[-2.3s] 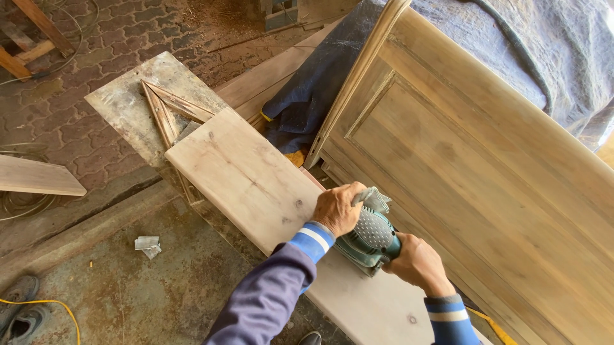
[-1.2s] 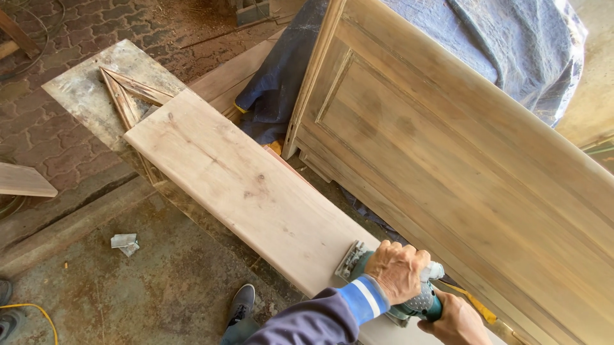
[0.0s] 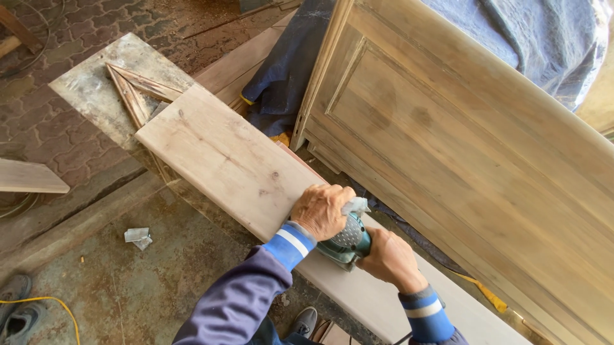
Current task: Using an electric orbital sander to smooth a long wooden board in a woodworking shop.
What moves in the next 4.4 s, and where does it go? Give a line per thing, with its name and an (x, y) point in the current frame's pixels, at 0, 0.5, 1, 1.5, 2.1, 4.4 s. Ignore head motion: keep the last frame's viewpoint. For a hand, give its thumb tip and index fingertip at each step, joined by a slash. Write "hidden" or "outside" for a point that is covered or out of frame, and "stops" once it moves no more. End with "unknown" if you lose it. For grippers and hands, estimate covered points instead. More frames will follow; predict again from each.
teal electric orbital sander: (343, 236) (389, 282) (420, 302) (384, 274) (295, 243) (373, 304)
left hand: (342, 206)/(346, 200) (411, 258)/(402, 256) (443, 286)/(439, 283) (405, 252)/(401, 248) (297, 220)/(305, 208) (394, 285)/(387, 280)
right hand: (362, 260)/(361, 246) (414, 322)/(416, 298) (437, 338)/(437, 311) (407, 313)/(409, 292) (318, 272)/(318, 249) outside/(397, 307)

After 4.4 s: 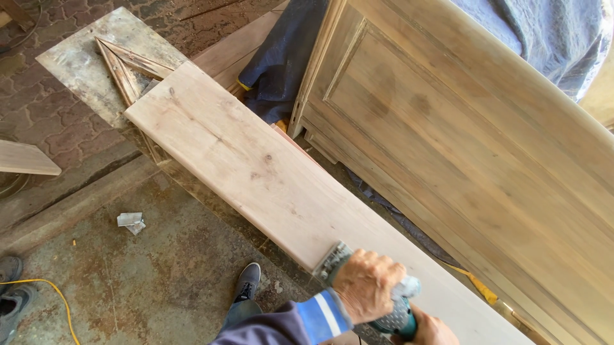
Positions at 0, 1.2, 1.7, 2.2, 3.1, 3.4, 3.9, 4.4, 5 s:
teal electric orbital sander: (376, 298) (419, 315) outside (437, 326) (364, 248) (382, 264) (436, 307) (421, 282) (345, 210)
left hand: (400, 279)/(393, 274) (446, 305)/(440, 297) outside/(491, 341) (478, 323)/(471, 312) (373, 227)/(379, 217) (399, 244)/(399, 235) (463, 292)/(459, 284) (445, 265)/(445, 258) (353, 180)/(356, 172)

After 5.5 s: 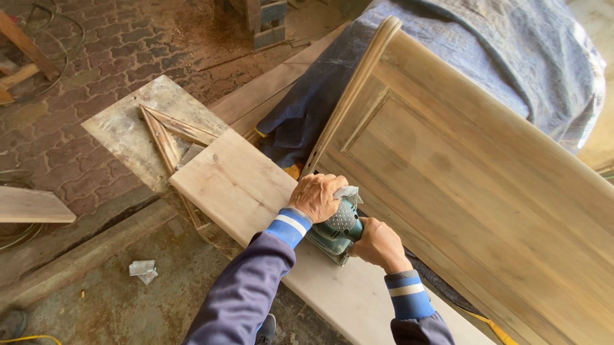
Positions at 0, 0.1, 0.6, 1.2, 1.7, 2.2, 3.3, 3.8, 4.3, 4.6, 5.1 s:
teal electric orbital sander: (335, 223) (332, 221) (344, 235) (409, 280) (398, 280) (345, 239) (358, 263) (406, 307) (384, 293) (353, 270) (319, 264)
left hand: (341, 193)/(342, 188) (337, 192)/(339, 186) (347, 202)/(349, 199) (420, 253)/(417, 249) (406, 258)/(408, 250) (346, 213)/(347, 207) (370, 236)/(367, 233) (425, 286)/(419, 282) (403, 269)/(394, 267) (359, 246)/(362, 240) (318, 238)/(325, 229)
right hand: (352, 252)/(354, 233) (349, 249)/(351, 230) (358, 263)/(361, 247) (427, 316)/(429, 298) (418, 315)/(419, 297) (361, 271)/(366, 254) (375, 300)/(376, 280) outside/(430, 323) (402, 334)/(410, 314) (372, 307)/(373, 284) (336, 295)/(337, 276)

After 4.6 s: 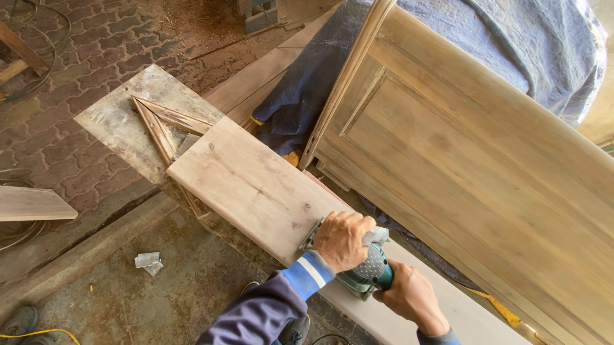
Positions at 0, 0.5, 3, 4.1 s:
teal electric orbital sander: (357, 260) (323, 254) outside outside
left hand: (363, 235)/(366, 230) (322, 228)/(328, 219) outside outside
right hand: (376, 295)/(377, 272) (340, 284)/(341, 266) unknown

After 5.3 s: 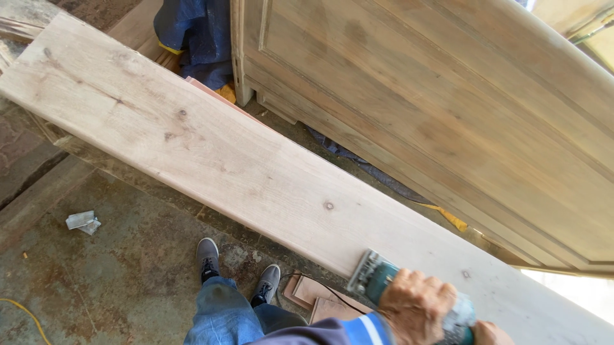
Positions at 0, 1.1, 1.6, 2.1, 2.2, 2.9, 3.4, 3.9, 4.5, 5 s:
teal electric orbital sander: (420, 309) (343, 243) (306, 223) (262, 195) (249, 183) (205, 159) (187, 158) (158, 154) (104, 134) (70, 113)
left hand: (453, 310)/(443, 290) (351, 228)/(347, 221) (337, 213)/(334, 204) (256, 173)/(258, 163) (242, 165)/(246, 154) (194, 135)/(200, 116) (175, 126)/(181, 113) (141, 120)/(147, 107) (91, 99)/(93, 83) (60, 79)/(56, 61)
right hand: (460, 332)/(464, 322) (374, 269)/(372, 246) unknown

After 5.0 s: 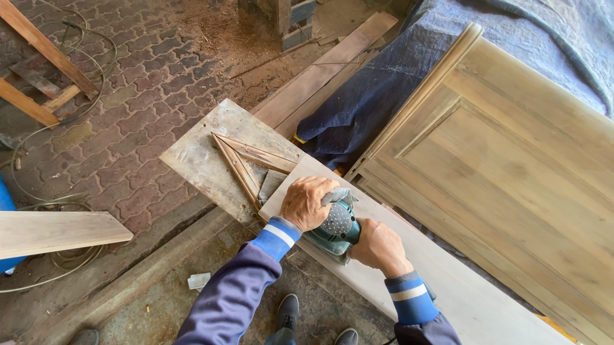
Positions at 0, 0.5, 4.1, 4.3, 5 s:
teal electric orbital sander: (329, 223) (306, 207) (471, 340) (446, 323) (410, 300)
left hand: (330, 200)/(334, 188) (304, 173)/(305, 165) (477, 321)/(484, 306) (462, 308)/(469, 295) (414, 278)/(421, 265)
right hand: (352, 252)/(352, 233) (330, 236)/(329, 217) unknown

